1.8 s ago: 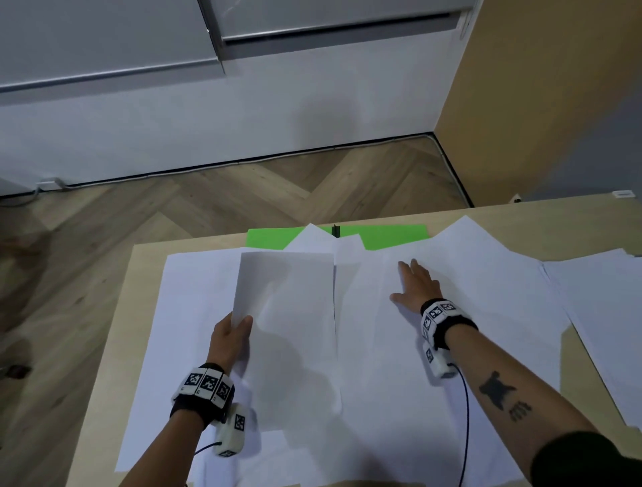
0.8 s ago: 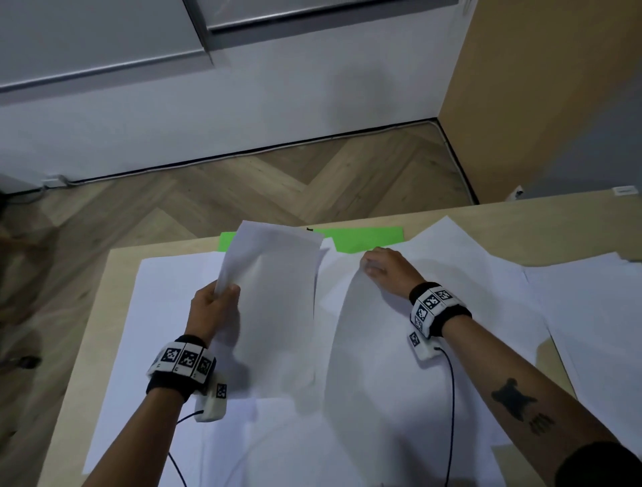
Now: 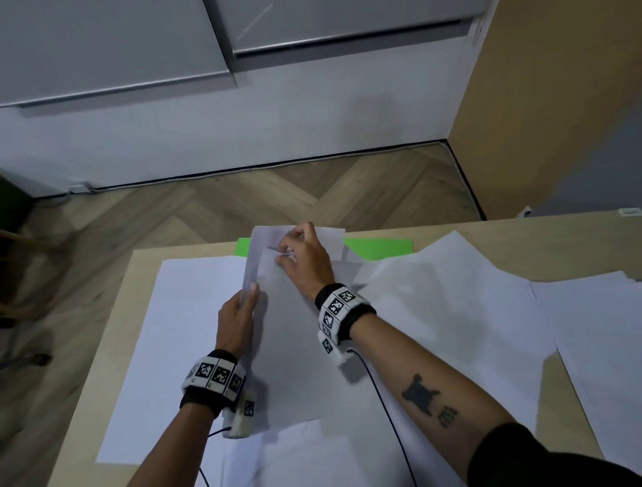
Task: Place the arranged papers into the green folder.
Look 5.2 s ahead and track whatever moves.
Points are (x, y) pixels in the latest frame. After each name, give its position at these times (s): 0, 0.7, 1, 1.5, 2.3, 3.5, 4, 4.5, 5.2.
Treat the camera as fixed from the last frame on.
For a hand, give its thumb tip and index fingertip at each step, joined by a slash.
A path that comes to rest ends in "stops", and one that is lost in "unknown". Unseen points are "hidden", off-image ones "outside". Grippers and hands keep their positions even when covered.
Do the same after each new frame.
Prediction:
stack of white paper sheets: (296, 326) (248, 318) (250, 308) (296, 345) (303, 361) (297, 355) (292, 339) (281, 272) (285, 307)
left hand: (260, 287)/(264, 303) (212, 305)/(210, 322) (208, 293)/(215, 297) (259, 314)/(256, 322) (263, 336)/(262, 340) (267, 335)/(269, 334) (262, 332)/(263, 326) (244, 273)/(244, 264) (250, 303)/(247, 285)
right hand: (280, 259)/(284, 255) (371, 292)/(380, 263) (376, 302)/(394, 270) (378, 298)/(389, 271) (380, 299)/(389, 278) (292, 293)/(281, 285) (293, 285)/(314, 252) (311, 267)/(315, 249) (314, 306)/(321, 288)

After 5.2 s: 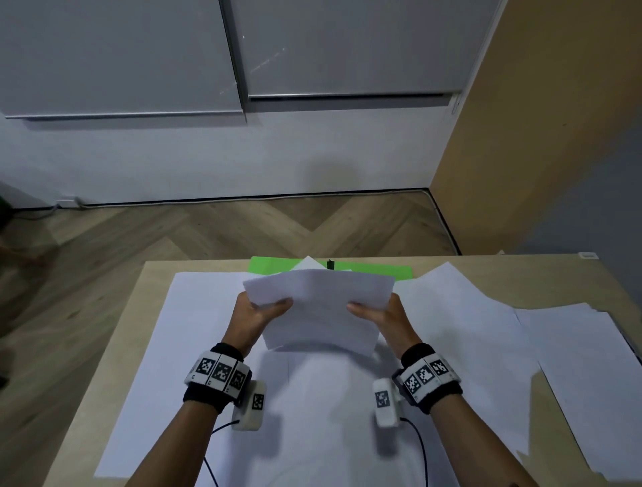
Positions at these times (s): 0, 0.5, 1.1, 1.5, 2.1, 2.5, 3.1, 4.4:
stack of white paper sheets: (320, 309) (316, 292) (313, 302) (317, 317) (420, 301) (511, 349) (557, 383) (572, 367)
left hand: (291, 303)/(286, 288) (282, 297)/(276, 272) (281, 323)/(272, 298) (296, 351)/(287, 329) (411, 308)/(403, 300) (512, 336)/(510, 342) (563, 386)/(557, 379) (393, 343)/(389, 335)
right hand: (346, 309)/(350, 295) (342, 300)/(349, 288) (332, 316)/(343, 309) (331, 353)/(348, 341) (456, 323)/(461, 312) (592, 368)/(587, 359) outside (451, 342)/(453, 326)

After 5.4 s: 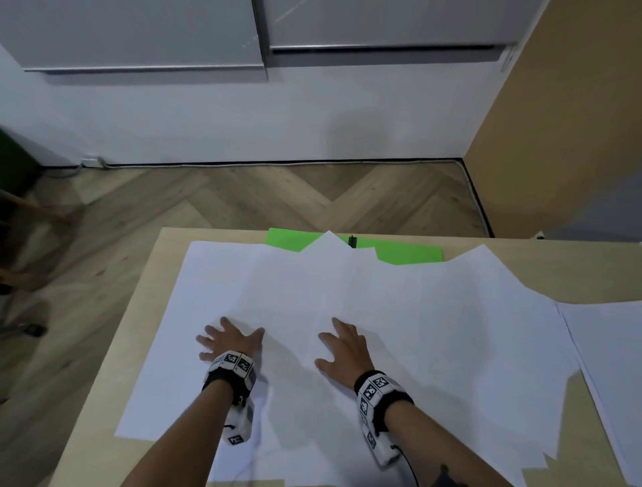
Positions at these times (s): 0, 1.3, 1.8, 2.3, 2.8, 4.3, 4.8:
stack of white paper sheets: hidden (259, 380) (260, 378) (255, 358) (331, 319) (404, 367) (416, 360)
left hand: (262, 333)/(227, 327) (238, 330)/(219, 304) (239, 326)/(222, 308) (232, 312)/(230, 306) (279, 244)/(294, 269) (350, 235)/(353, 235) (371, 291)/(376, 291)
right hand: (318, 360)/(321, 337) (290, 371)/(286, 337) (292, 369)/(287, 338) (280, 331)/(303, 305) (357, 312)/(358, 302) (433, 351)/(431, 348) (437, 341)/(429, 346)

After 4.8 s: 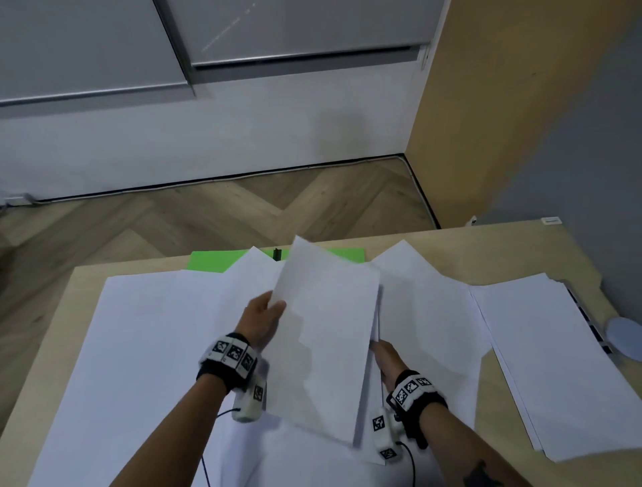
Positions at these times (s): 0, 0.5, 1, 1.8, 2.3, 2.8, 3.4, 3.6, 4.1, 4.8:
stack of white paper sheets: (336, 367) (341, 366) (409, 357) (409, 365) (410, 365) (410, 361) (411, 364) (411, 363) (399, 361) (408, 357)
left hand: (283, 305)/(287, 305) (312, 343)/(305, 346) (341, 319)/(342, 307) (359, 300)/(350, 267) (358, 293)/(361, 264) (363, 301)/(358, 276) (362, 299)/(359, 269) (364, 291)/(355, 270) (353, 304)/(346, 298) (319, 247)/(317, 245)
right hand: (362, 342)/(356, 348) (356, 359)/(361, 343) (437, 356)/(434, 348) (439, 357)/(446, 354) (440, 354)/(449, 351) (441, 352)/(449, 353) (438, 352)/(442, 352) (437, 352)/(442, 354) (428, 350)/(429, 346) (404, 342)/(398, 338)

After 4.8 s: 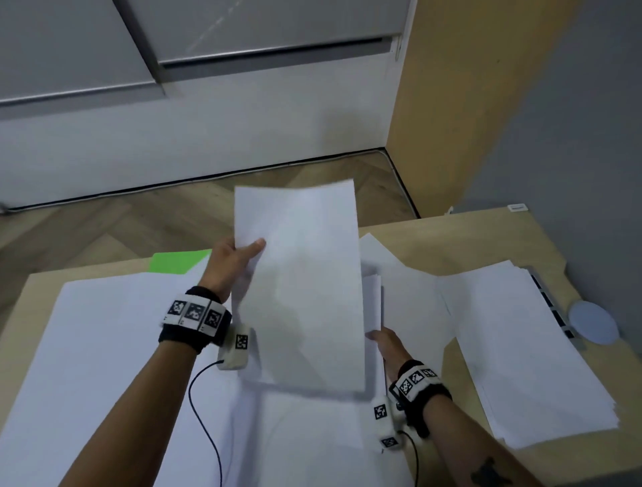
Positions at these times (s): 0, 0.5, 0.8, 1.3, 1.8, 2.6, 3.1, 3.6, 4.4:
stack of white paper sheets: (371, 351) (335, 355) (346, 360) (378, 359) (376, 360) (351, 361) (342, 360) (345, 360) (327, 274)
left hand: (265, 243)/(265, 241) (306, 316)/(305, 318) (309, 299)/(306, 317) (320, 310)/(307, 291) (293, 341)/(299, 323) (287, 306)/(290, 306) (309, 243)/(316, 246) (331, 274)/(339, 274) (288, 248)/(283, 249)
right hand: (367, 336)/(362, 333) (347, 333)/(352, 328) (370, 349)/(373, 341) (417, 343)/(412, 326) (409, 344)/(405, 332) (384, 346)/(381, 332) (359, 334)/(354, 320) (354, 303)/(346, 313) (339, 266)/(337, 251)

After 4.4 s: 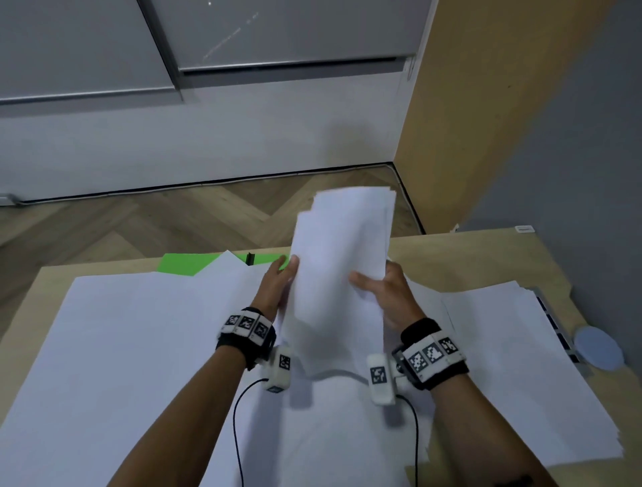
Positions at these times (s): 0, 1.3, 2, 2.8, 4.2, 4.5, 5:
stack of white paper sheets: (337, 283) (325, 264) (324, 279) (333, 299) (516, 367) (522, 369) (522, 369)
left hand: (300, 256)/(294, 257) (290, 248)/(288, 242) (295, 289)/(283, 267) (309, 328)/(304, 310) (493, 374)/(486, 368) (487, 381)/(477, 371) (349, 327)/(354, 322)
right hand: (350, 276)/(349, 262) (359, 248)/(362, 244) (352, 285)/(360, 280) (350, 322)/(363, 311) (519, 370)/(522, 356) (497, 367)/(498, 358) (386, 343)/(396, 325)

